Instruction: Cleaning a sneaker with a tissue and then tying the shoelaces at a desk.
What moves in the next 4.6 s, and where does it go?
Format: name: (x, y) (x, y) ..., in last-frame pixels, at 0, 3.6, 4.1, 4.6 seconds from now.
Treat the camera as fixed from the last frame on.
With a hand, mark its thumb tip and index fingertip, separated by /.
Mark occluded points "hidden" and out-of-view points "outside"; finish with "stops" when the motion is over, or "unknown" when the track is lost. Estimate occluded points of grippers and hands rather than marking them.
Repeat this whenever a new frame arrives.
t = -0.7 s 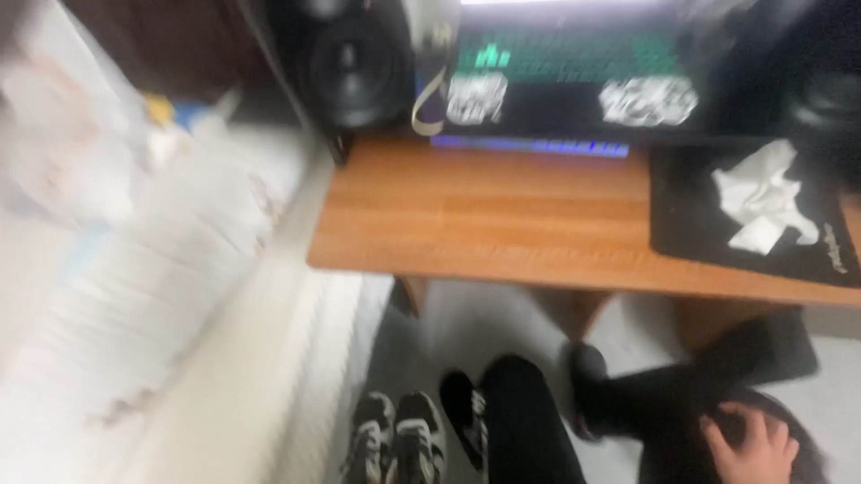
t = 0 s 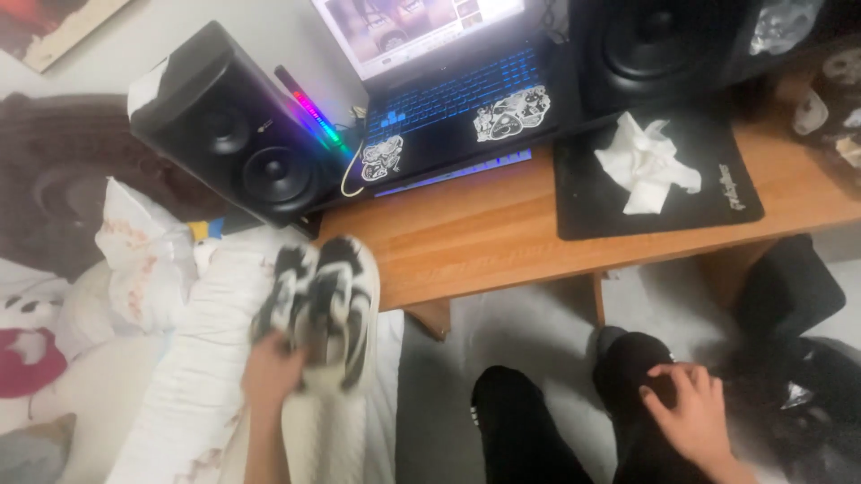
black and white sneaker: (340, 312) (342, 186) stops
black and white sneaker: (284, 307) (296, 205) stops

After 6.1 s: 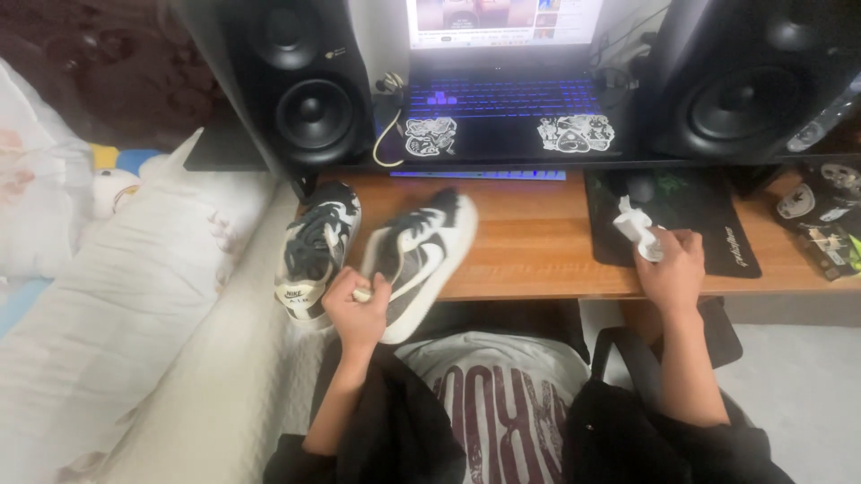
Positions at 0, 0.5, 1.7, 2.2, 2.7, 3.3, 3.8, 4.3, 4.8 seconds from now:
black and white sneaker: (417, 262) (500, 264) (494, 262) (492, 267) (493, 261) (491, 264) (496, 264) stops
white tissue: (636, 229) (433, 307) (454, 296) (493, 266) (469, 299) (446, 318) (457, 300) (470, 280) (478, 285)
left hand: (379, 275)/(371, 297) (435, 281)/(422, 298) (432, 281)/(410, 274) (427, 283)/(426, 298) (427, 282)/(425, 298) (427, 278)/(429, 295) (431, 286)/(427, 303) (442, 285)/(442, 305) (441, 276)/(442, 298)
right hand: (636, 247)/(652, 236) (451, 349)/(436, 319) (450, 334)/(457, 304) (522, 278)/(514, 266) (465, 320)/(464, 306) (442, 335)/(423, 316) (455, 298)/(442, 278) (457, 305)/(448, 285) (475, 302)/(467, 298)

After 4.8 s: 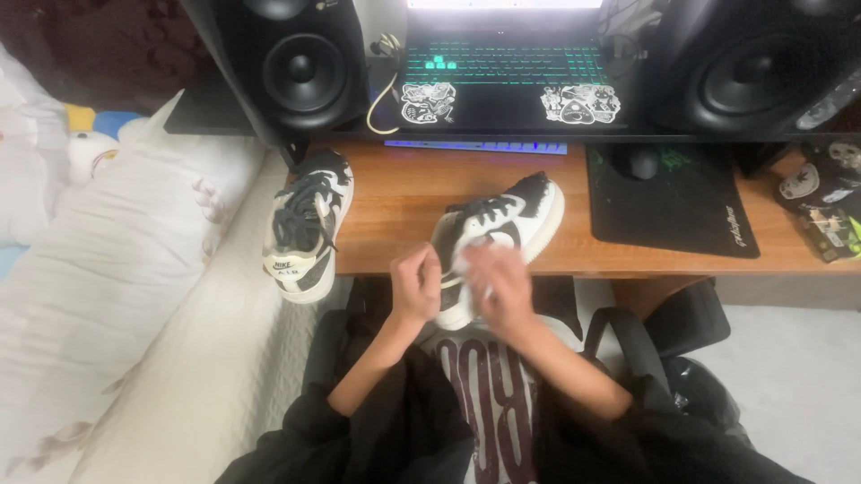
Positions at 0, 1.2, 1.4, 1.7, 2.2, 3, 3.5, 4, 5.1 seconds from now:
black and white sneaker: (495, 239) (479, 240) (478, 240) (475, 243) (460, 243) stops
white tissue: (471, 262) (470, 293) (481, 271) (549, 200) (522, 231) (398, 297) (392, 283) (394, 285) (441, 230)
left hand: (433, 253)/(433, 276) (423, 250)/(420, 275) (423, 248)/(420, 271) (424, 250)/(424, 273) (404, 247)/(402, 264) (405, 243)/(401, 265) (379, 244)/(397, 257) (391, 242)/(400, 258) (398, 241)/(399, 264)
right hand: (468, 280)/(460, 276) (465, 287)/(459, 284) (476, 272)/(469, 269) (546, 187)/(544, 184) (524, 213)/(523, 221) (391, 305)/(389, 299) (384, 302)/(373, 287) (397, 299)/(387, 294) (437, 242)/(423, 230)

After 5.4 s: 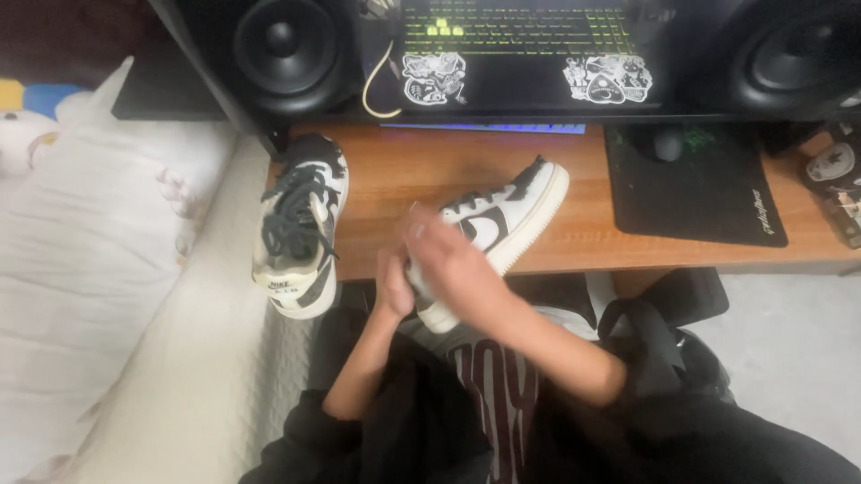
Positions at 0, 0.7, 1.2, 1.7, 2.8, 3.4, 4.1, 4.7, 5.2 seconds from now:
white tissue: (421, 255) (406, 317) (508, 245) (553, 185) (462, 284) (503, 227) (487, 234) (456, 255) (481, 228)
left hand: (400, 244)/(413, 266) (415, 244)/(416, 253) (432, 243)/(425, 272) (431, 243)/(427, 273) (425, 245)/(417, 271) (427, 244)/(425, 275) (426, 246)/(422, 275) (418, 245)/(413, 274) (425, 245)/(420, 272)
right hand: (417, 256)/(402, 244) (416, 304)/(395, 294) (513, 230)/(499, 229) (566, 167)/(557, 158) (426, 315)/(411, 314) (509, 210)/(500, 201) (499, 227)/(490, 215) (456, 256)/(444, 253) (478, 224)/(469, 216)

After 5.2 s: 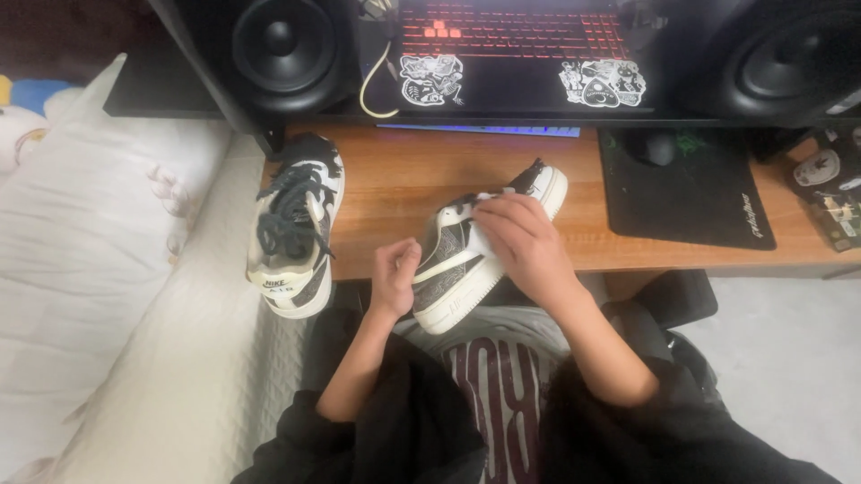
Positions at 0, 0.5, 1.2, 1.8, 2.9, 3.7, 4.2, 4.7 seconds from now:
white tissue: (483, 229) (414, 285) (430, 236) (478, 215) (457, 206) (548, 172) (569, 191) (483, 244)
left hand: (425, 245)/(420, 272) (420, 250)/(414, 273) (412, 244)/(410, 271) (413, 245)/(407, 271) (407, 241)/(411, 269) (412, 243)/(413, 271) (414, 244)/(418, 274) (403, 244)/(411, 271)
right hand: (479, 224)/(471, 216) (418, 274)/(401, 257) (434, 231)/(419, 218) (487, 228)/(470, 219) (475, 211)/(455, 197) (576, 180)/(557, 158) (576, 174)/(566, 165) (451, 266)/(426, 251)

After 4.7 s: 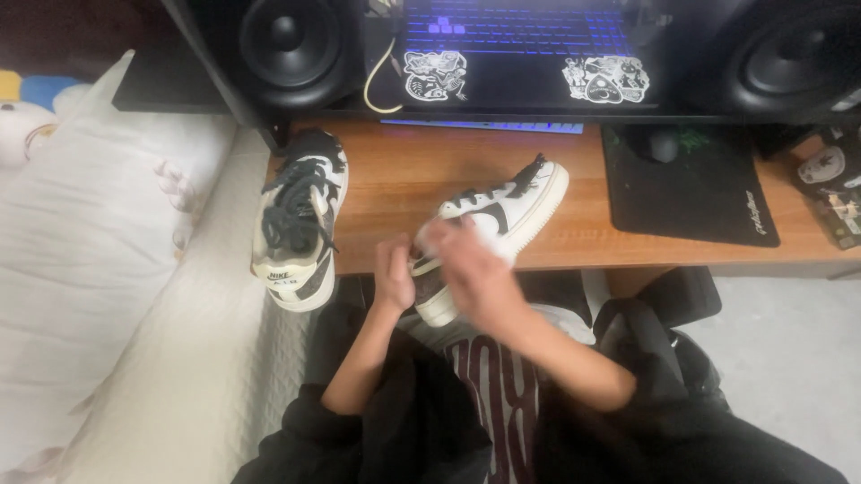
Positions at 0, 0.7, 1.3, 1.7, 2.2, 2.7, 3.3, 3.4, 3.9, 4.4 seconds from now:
black and white sneaker: (490, 231) (478, 239) (486, 235) (481, 240) (496, 239) (478, 240) (471, 224) (475, 227) (450, 233) (444, 236)
white tissue: (482, 238) (475, 214) (425, 298) (497, 237) (476, 252) (527, 233) (540, 230) (537, 238) (542, 232) (532, 239)
left hand: (404, 240)/(412, 267) (404, 234)/(411, 260) (405, 237)/(414, 264) (412, 273)/(421, 262) (451, 297)/(441, 284) (534, 301)/(528, 293) (530, 274)/(514, 236) (508, 276)/(489, 238) (517, 259)/(470, 259) (506, 247)/(471, 259)
right hand: (450, 259)/(424, 244) (489, 215)/(473, 203) (418, 324)/(401, 328) (502, 246)/(488, 242) (495, 248)/(481, 238) (533, 227)/(524, 219) (548, 231)/(535, 217) (540, 234)/(528, 226) (551, 226)/(537, 209) (547, 224)/(537, 206)

